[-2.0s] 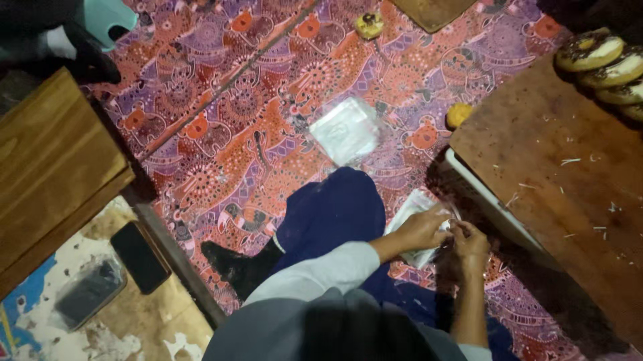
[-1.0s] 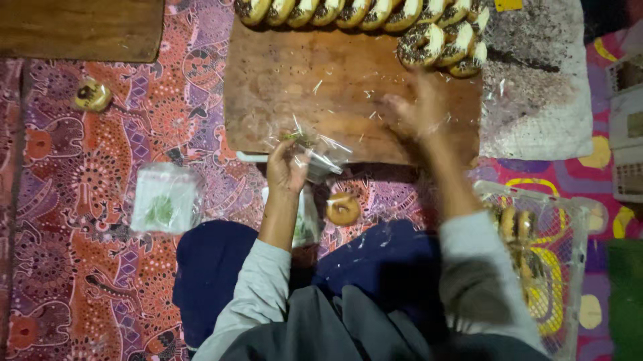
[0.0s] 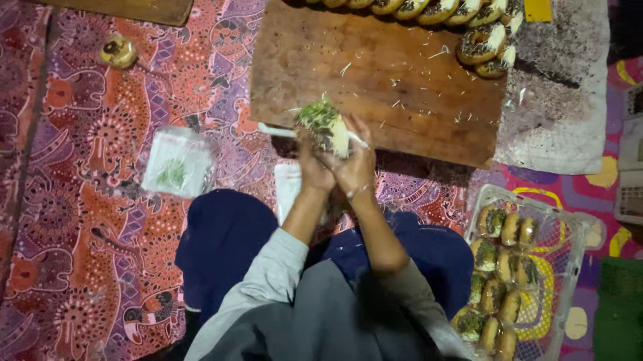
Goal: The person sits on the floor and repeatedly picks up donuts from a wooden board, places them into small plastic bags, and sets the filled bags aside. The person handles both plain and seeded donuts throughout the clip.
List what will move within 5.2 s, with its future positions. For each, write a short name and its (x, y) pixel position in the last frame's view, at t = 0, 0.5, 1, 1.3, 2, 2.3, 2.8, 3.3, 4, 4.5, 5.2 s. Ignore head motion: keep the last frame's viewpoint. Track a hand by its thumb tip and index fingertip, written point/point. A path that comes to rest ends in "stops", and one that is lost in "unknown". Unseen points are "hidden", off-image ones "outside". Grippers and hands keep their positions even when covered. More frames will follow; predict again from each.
donut with chocolate sprinkles and cream: (325, 130) (314, 140) (240, 246) (236, 247) (254, 234) (243, 230) (256, 220) (357, 189) (358, 193) stops
clear plastic bag with green print: (323, 126) (317, 139) (254, 237) (252, 239) (262, 232) (251, 228) (259, 220) (358, 189) (359, 193) stops
donut with chocolate sprinkles and cream: (481, 43) (481, 43) (481, 43) (481, 43) (481, 43) (481, 43) (481, 43) (481, 43) (481, 43) (481, 43) (427, 141)
clear plastic bag with green print: hidden hidden hidden hidden hidden hidden hidden hidden (301, 193) (367, 144) (342, 103)
left hand: (306, 130)/(321, 115) (332, 195)/(329, 181) (223, 224)/(229, 222) (226, 228)/(226, 221) (204, 226)/(228, 215) (218, 228)/(225, 228) (240, 239)/(240, 245) (299, 183)/(299, 176) (294, 156)/(288, 149) (356, 125)/(349, 119) (317, 98)/(333, 90)
right hand: (323, 157)/(345, 117) (317, 161)/(333, 125) (241, 227)/(244, 222) (228, 228)/(216, 219) (269, 217)/(261, 206) (258, 206)/(253, 207) (290, 214)/(294, 212) (354, 170)/(366, 156) (317, 171)/(318, 156) (389, 143)/(391, 137) (413, 156)/(445, 119)

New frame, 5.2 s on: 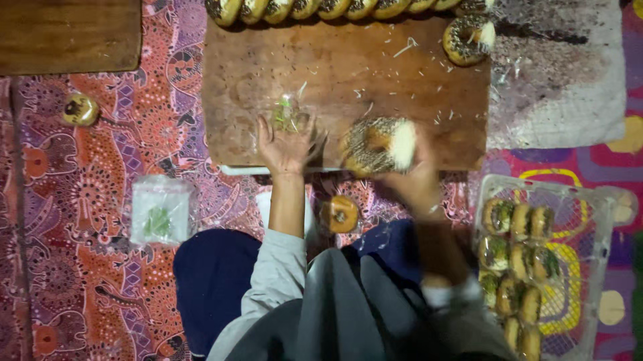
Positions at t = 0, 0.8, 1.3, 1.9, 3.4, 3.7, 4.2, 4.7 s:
plain-looking donut in clear wrapper: hidden hidden hidden hidden hidden hidden (347, 197) (333, 206)
donut with chocolate sprinkles and cream: (380, 145) (298, 144) (229, 272) (219, 295) (231, 255) (305, 220) (344, 218) (336, 226)
clear plastic bag with green print: (288, 115) (298, 148) (229, 269) (221, 293) (233, 254) (306, 219) (345, 218) (336, 226)
left hand: (259, 117)/(276, 104) (317, 191)/(310, 184) (204, 262)/(209, 258) (208, 275)/(210, 265) (211, 280)/(214, 287) (268, 241)/(265, 242) (329, 205)/(329, 203) (311, 208)/(316, 207)
right hand: (372, 162)/(398, 115) (309, 171)/(323, 135) (239, 254)/(244, 244) (202, 279)/(183, 271) (263, 241)/(271, 242) (304, 212)/(312, 202) (340, 202)/(351, 188) (330, 221)/(337, 195)

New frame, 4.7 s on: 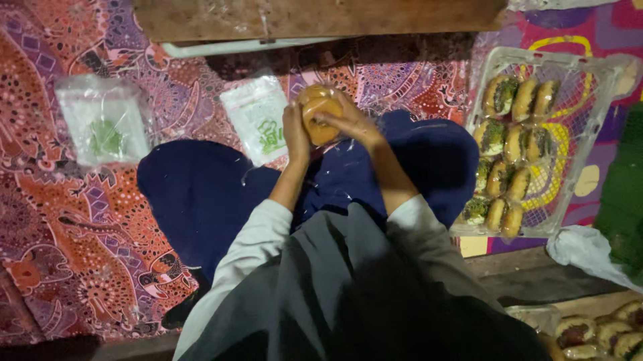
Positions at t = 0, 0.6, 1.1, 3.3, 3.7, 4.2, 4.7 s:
plain-looking donut in clear wrapper: (318, 98) (408, 97) (549, 169) hidden hidden hidden hidden
donut with chocolate sprinkles and cream: (320, 107) (425, 115) (551, 180) hidden hidden hidden hidden
clear plastic bag with green print: (320, 107) (425, 115) (551, 180) hidden hidden hidden hidden
donut with chocolate sprinkles and cream: (323, 121) (387, 138) (542, 193) hidden hidden hidden hidden
clear plastic bag with green print: (323, 121) (387, 138) (542, 193) hidden hidden hidden hidden
clear plastic bag with green print: hidden hidden hidden (247, 1) outside outside outside
left hand: (293, 101)/(297, 100) (390, 100)/(388, 83) (342, 76)/(345, 74) (252, 44)/(208, 0) outside outside outside
right hand: (318, 115)/(323, 83) (383, 141)/(406, 87) (551, 171)/(566, 161) (243, 23)/outside outside outside outside

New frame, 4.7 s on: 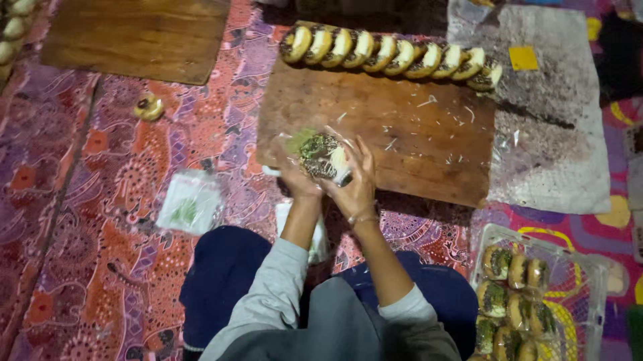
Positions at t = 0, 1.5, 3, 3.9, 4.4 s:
donut with chocolate sprinkles and cream: (325, 156) (121, 326) (150, 244) (309, 227) (314, 227)
clear plastic bag with green print: (312, 151) (66, 349) (145, 243) (308, 227) (314, 227)
left hand: (288, 147)/(311, 131) (235, 252)/(238, 246) (208, 255)/(217, 256) (305, 225)/(300, 219) (308, 220)/(307, 214)
right hand: (318, 178)/(343, 139) (234, 255)/(217, 241) (248, 234)/(254, 237) (347, 214)/(346, 213) (320, 210)/(330, 197)

